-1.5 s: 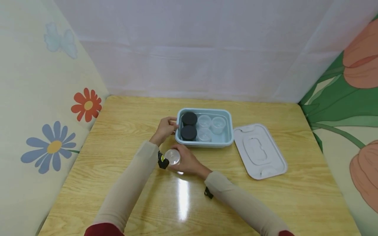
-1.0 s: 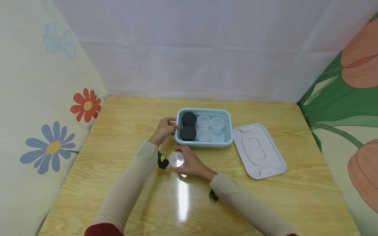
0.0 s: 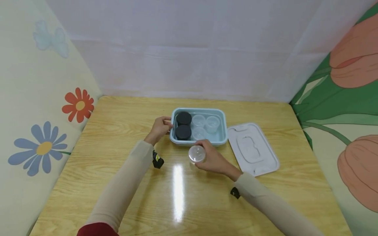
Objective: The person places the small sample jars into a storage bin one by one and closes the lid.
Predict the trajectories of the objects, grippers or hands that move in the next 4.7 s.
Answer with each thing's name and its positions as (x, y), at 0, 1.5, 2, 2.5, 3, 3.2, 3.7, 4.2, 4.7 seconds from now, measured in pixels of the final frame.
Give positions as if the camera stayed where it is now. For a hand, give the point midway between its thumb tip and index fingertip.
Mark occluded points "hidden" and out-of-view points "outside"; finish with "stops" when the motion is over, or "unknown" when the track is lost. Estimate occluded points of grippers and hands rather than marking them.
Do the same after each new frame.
small clear plastic jar: (197, 155) (216, 129) (216, 131) (215, 132) stops
left hand: (165, 122) (165, 123) (165, 123) (165, 123) (165, 123) (166, 123) (165, 122) (158, 127) (159, 137)
right hand: (189, 154) (208, 128) (207, 130) (207, 131) (207, 132) (207, 132) (210, 130) (220, 132) (235, 138)

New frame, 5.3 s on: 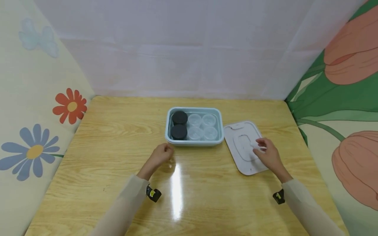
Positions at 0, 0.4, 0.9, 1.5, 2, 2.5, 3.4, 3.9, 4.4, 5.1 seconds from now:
white plastic bin lid: (248, 147) (248, 147) (248, 147) (250, 148) (251, 155) (252, 155) (260, 157) (264, 155) (264, 152) (248, 142)
left hand: (166, 150) (185, 155) (202, 152) (212, 150) (218, 145) (222, 142) (226, 143) (228, 142) (228, 140) (210, 132)
right hand: (249, 145) (260, 149) (268, 156) (270, 160) (276, 165) (276, 165) (287, 163) (292, 157) (292, 151) (277, 140)

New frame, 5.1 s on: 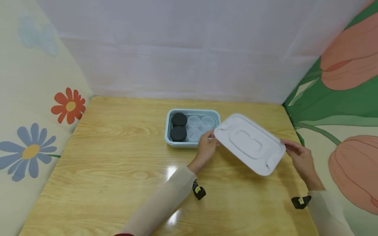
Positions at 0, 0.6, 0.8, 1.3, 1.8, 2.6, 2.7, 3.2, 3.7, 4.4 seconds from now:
white plastic bin lid: (249, 144) (228, 140) (220, 138) (210, 137) (202, 138) (197, 125) (197, 124) (198, 119) (197, 118) (195, 124)
left hand: (209, 134) (187, 132) (180, 131) (167, 131) (157, 133) (152, 114) (152, 111) (155, 99) (159, 99) (161, 108)
right hand: (276, 143) (253, 140) (246, 139) (236, 137) (230, 137) (227, 136) (226, 136) (223, 136) (220, 138) (217, 138)

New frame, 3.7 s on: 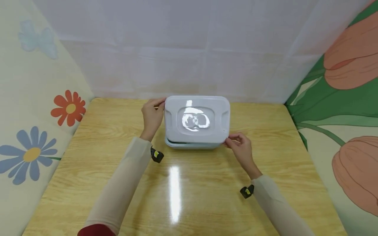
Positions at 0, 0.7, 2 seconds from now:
white plastic bin lid: (197, 119) (195, 125) (194, 128)
left hand: (158, 100) (161, 109) (161, 114)

